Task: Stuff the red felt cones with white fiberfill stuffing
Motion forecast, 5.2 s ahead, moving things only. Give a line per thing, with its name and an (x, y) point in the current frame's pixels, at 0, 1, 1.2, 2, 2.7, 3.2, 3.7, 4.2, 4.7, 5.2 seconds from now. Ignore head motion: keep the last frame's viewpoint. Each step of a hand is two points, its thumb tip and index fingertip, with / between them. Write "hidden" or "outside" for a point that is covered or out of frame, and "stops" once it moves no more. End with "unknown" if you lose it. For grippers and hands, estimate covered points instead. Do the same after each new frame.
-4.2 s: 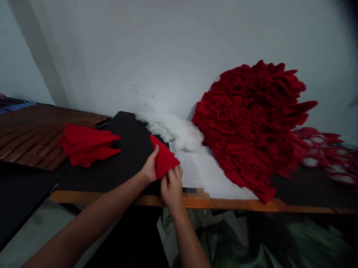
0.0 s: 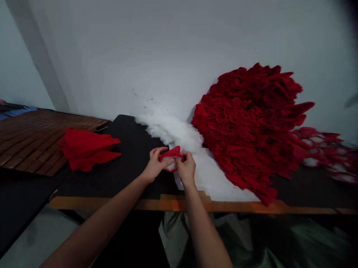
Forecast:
red felt cone: (171, 156) (173, 156) (158, 156) (161, 158) (160, 157) (170, 158) (173, 158) (173, 158) (173, 160) (171, 161)
right hand: (178, 158)/(179, 156) (180, 153)/(182, 152) (172, 157)/(173, 154) (171, 158)/(169, 155) (169, 162)/(173, 158) (180, 159)/(178, 158) (176, 163)/(180, 157) (172, 162)/(178, 158) (181, 163)/(181, 160) (176, 163)/(177, 161)

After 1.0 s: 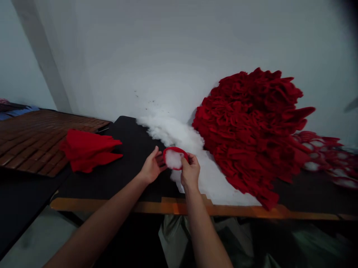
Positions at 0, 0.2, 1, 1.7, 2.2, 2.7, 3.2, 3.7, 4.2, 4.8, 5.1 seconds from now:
red felt cone: (175, 158) (159, 158) (162, 160) (162, 159) (172, 160) (175, 160) (174, 160) (174, 162) stops
left hand: (161, 148)/(166, 152) (157, 147)/(162, 150) (160, 150)/(165, 154) (157, 147)/(164, 153) (168, 161)/(167, 155) (171, 162)/(170, 155) (169, 160)/(168, 158) (165, 160)/(165, 158) (168, 160)/(167, 156) (170, 165)/(169, 156) (169, 167)/(169, 158)
right hand: (181, 155)/(183, 155) (173, 159)/(175, 156) (172, 161)/(171, 157) (170, 164)/(174, 160) (181, 162)/(180, 160) (177, 165)/(181, 159) (173, 164)/(179, 160) (182, 165)/(183, 162) (178, 165)/(178, 163) (182, 164)/(182, 162) (181, 165)/(181, 160)

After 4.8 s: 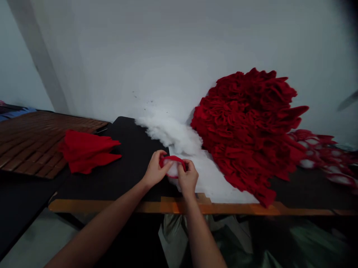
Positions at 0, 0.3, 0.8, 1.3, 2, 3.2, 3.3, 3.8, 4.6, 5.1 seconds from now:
red felt cone: (173, 165) (173, 164) (175, 161) (160, 159) (164, 161) (159, 159) (160, 158) (164, 160) (164, 161) (175, 161)
left hand: (168, 166)/(167, 156) (168, 167)/(168, 158) (163, 153)/(165, 155) (159, 152)/(159, 148) (165, 158)/(169, 156) (152, 148)/(161, 152) (154, 149)/(162, 153) (164, 155)/(170, 157) (162, 153)/(169, 158) (173, 167)/(170, 158)
right hand: (181, 164)/(180, 162) (179, 165)/(179, 161) (181, 164)/(183, 162) (167, 168)/(169, 159) (168, 176)/(167, 161) (177, 178)/(171, 172) (178, 177)/(173, 170) (176, 166)/(179, 156) (175, 171)/(178, 164) (180, 166)/(182, 164)

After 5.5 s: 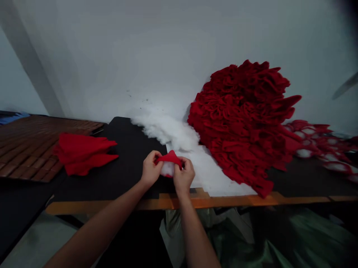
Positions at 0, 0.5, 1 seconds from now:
left hand: (160, 161)/(161, 158) (167, 165)/(166, 157) (167, 168)/(166, 158)

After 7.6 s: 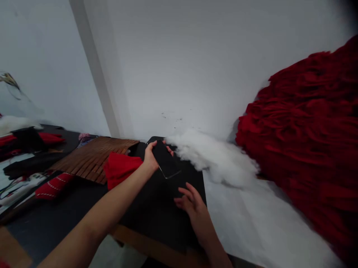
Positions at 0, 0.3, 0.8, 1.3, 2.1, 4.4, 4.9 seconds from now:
black smartphone: (166, 159) (177, 177) (177, 176) (179, 209) (155, 171) (140, 148) (139, 149)
left hand: (157, 142)/(165, 142) (173, 157)/(183, 161) (165, 155)/(185, 162) (155, 177)/(185, 188) (147, 153)/(168, 166) (142, 149)/(138, 146) unknown
right hand: (184, 195)/(186, 185) (185, 196)/(184, 189) (185, 198)/(181, 192) (203, 191)/(199, 185) (198, 194)/(193, 190) unknown

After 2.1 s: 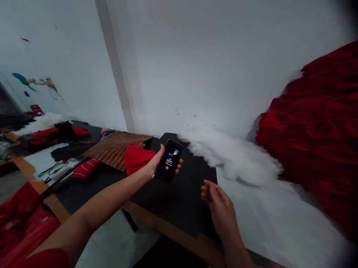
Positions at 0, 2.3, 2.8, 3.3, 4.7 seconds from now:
black smartphone: (168, 162) (154, 143) (153, 143) (152, 143) hidden
left hand: (162, 145)/(181, 158) (156, 144)/(152, 141) unknown

